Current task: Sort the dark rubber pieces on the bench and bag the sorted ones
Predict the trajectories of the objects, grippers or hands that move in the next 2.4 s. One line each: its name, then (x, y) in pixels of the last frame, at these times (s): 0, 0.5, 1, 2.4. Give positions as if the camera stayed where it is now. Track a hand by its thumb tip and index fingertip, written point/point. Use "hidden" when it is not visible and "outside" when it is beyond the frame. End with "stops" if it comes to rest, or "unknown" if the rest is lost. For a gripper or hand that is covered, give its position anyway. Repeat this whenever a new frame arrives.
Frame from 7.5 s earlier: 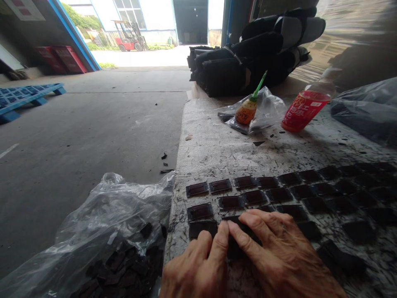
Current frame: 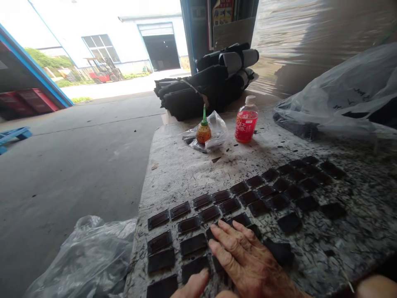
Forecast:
right hand: outside/(211, 246) (230, 276)/(222, 264) (231, 263)/(221, 253) (265, 209)/(257, 202)

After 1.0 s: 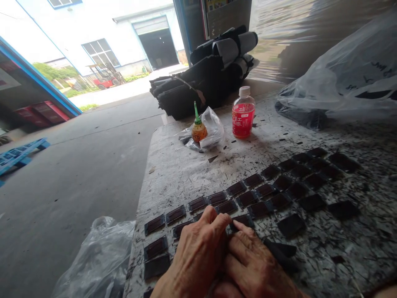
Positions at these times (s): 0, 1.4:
right hand: (220, 277)/(214, 262) (264, 211)/(254, 204)

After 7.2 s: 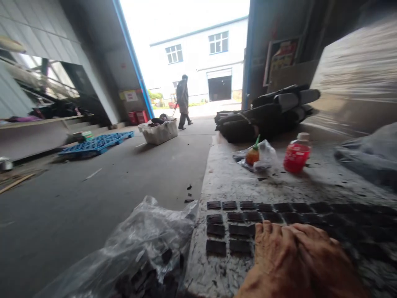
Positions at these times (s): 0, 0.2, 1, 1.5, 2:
left hand: (307, 265)/(293, 239) (296, 253)/(287, 236) (304, 252)/(293, 238) (270, 173)/(266, 165) (272, 183)/(270, 175)
right hand: (301, 243)/(287, 234) (302, 240)/(286, 230) (367, 280)/(343, 259) unknown

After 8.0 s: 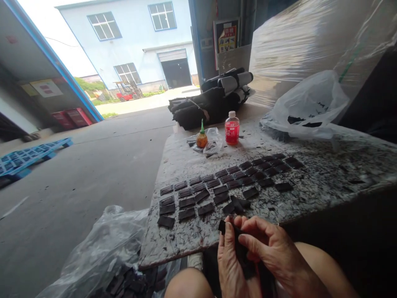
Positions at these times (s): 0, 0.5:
handful of dark rubber pieces: (234, 236) (238, 227)
left hand: (228, 225)/(229, 221) (232, 217)/(231, 213)
right hand: (237, 237)/(239, 239) (246, 218)/(245, 225)

